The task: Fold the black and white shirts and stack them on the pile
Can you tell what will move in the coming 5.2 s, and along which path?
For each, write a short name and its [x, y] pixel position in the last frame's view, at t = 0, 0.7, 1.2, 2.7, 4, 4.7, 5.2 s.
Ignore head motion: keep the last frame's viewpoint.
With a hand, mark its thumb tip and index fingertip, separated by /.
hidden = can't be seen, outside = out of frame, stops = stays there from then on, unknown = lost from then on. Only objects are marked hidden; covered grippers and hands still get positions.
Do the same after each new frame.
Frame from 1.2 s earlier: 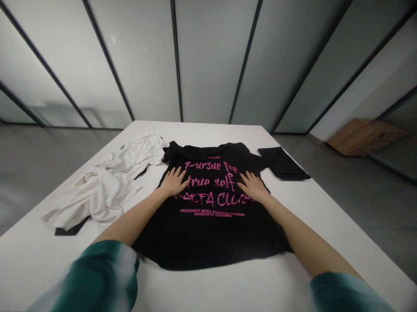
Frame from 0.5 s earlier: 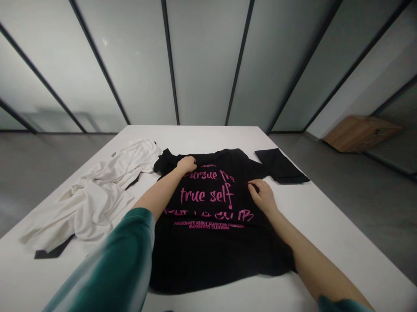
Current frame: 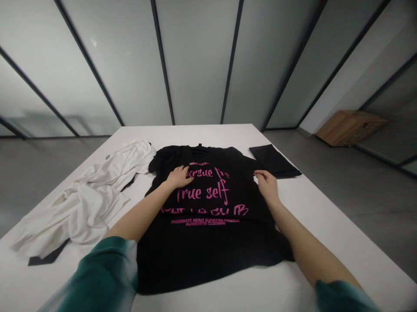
left hand: [193, 176]/[188, 167] [187, 181]/[183, 171] [187, 181]/[184, 172] [187, 181]/[184, 172] [173, 174]/[172, 163] [148, 161]/[148, 158] [130, 158]/[128, 157]
right hand: [257, 174]/[252, 173] [252, 163]/[257, 163] unknown

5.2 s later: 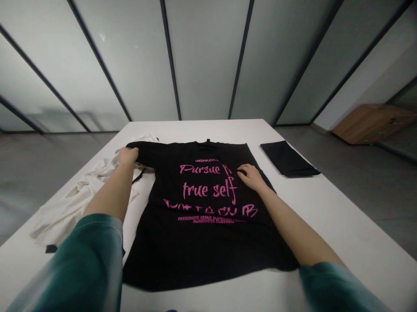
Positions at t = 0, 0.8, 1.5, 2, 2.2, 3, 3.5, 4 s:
black T-shirt with pink lettering: [208, 195] [211, 196] [209, 194] [210, 195] [209, 196] [211, 197] [211, 197] [210, 178]
left hand: [138, 152]/[136, 152] [184, 168]/[193, 158] [184, 165]/[179, 158] [192, 159]/[182, 151] [191, 158]/[181, 151] [176, 144]/[173, 139] [173, 144]/[174, 145] [180, 132]/[178, 123]
right hand: [238, 172]/[235, 171] [238, 172]/[235, 171] [237, 172]/[235, 171] [238, 172]/[235, 171] [237, 172]/[235, 171] [247, 147]/[247, 148] [246, 144]/[247, 141] [243, 128]/[244, 123]

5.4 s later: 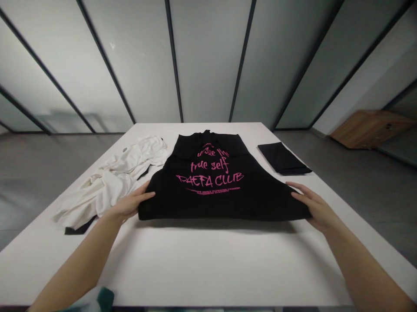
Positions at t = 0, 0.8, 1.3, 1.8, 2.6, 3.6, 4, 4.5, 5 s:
black T-shirt with pink lettering: [212, 176] [212, 152] [211, 157] [211, 156] [211, 177] [213, 177] [212, 178] [213, 175] [211, 169]
left hand: [159, 196]/[162, 181] [166, 149]/[164, 141] [167, 168]/[164, 168] [165, 163]/[162, 167] [166, 172]/[161, 169] [186, 182]/[191, 175] [169, 161]/[165, 159] [168, 150]/[164, 148] [177, 146]/[171, 137]
right hand: [286, 193]/[280, 184] [260, 142]/[259, 136] [258, 170]/[259, 170] [264, 164]/[266, 164] [268, 175]/[268, 173] [249, 181]/[240, 173] [258, 165]/[258, 163] [263, 154]/[259, 153] [240, 149]/[247, 140]

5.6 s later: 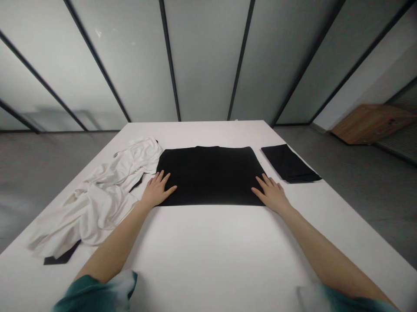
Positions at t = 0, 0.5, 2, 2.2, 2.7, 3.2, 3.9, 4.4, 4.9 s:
black T-shirt with pink lettering: [210, 175] [210, 176] [216, 181] [216, 181] [216, 183] [217, 159] [212, 144] [211, 169] [211, 170]
left hand: [175, 186]/[169, 174] [169, 181]/[163, 172] [208, 157]/[203, 151] [209, 159]/[203, 152] [202, 150]/[200, 150] [169, 114]/[167, 110] [166, 152]/[162, 147] [178, 175]/[176, 172] [183, 187]/[183, 173]
right hand: [253, 189]/[255, 178] [257, 184]/[260, 176] [252, 201]/[250, 193] [252, 195]/[249, 189] [260, 190]/[253, 187] [302, 139]/[295, 136] [269, 156]/[269, 156] [248, 172]/[246, 171] [242, 179]/[241, 177]

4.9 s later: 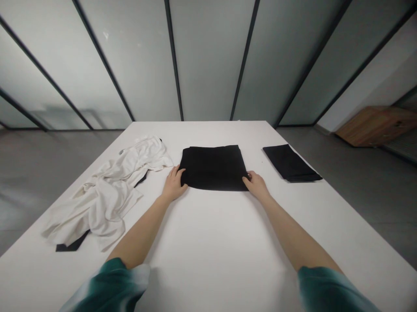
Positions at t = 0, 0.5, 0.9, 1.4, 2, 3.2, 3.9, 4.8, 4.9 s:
left hand: [185, 185]/[185, 170] [178, 173]/[173, 168] [183, 173]/[182, 171] [195, 159]/[191, 153] [200, 206]/[202, 188] [190, 161]/[188, 164] [205, 171]/[202, 163] [185, 171]/[184, 174] [184, 171]/[185, 175]
right hand: [243, 178]/[242, 176] [241, 173]/[244, 165] [241, 166]/[244, 160] [242, 196]/[245, 197] [232, 198]/[230, 189] [246, 162]/[242, 159] [220, 171]/[219, 164] [240, 169]/[239, 172] [236, 171]/[237, 175]

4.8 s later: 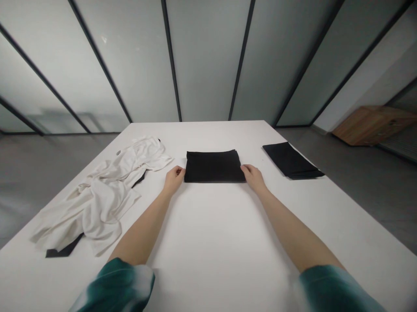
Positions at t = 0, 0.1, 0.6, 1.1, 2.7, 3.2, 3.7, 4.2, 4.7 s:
black T-shirt with pink lettering: [214, 167] [213, 167] [213, 167] [215, 167] hidden [295, 155] stops

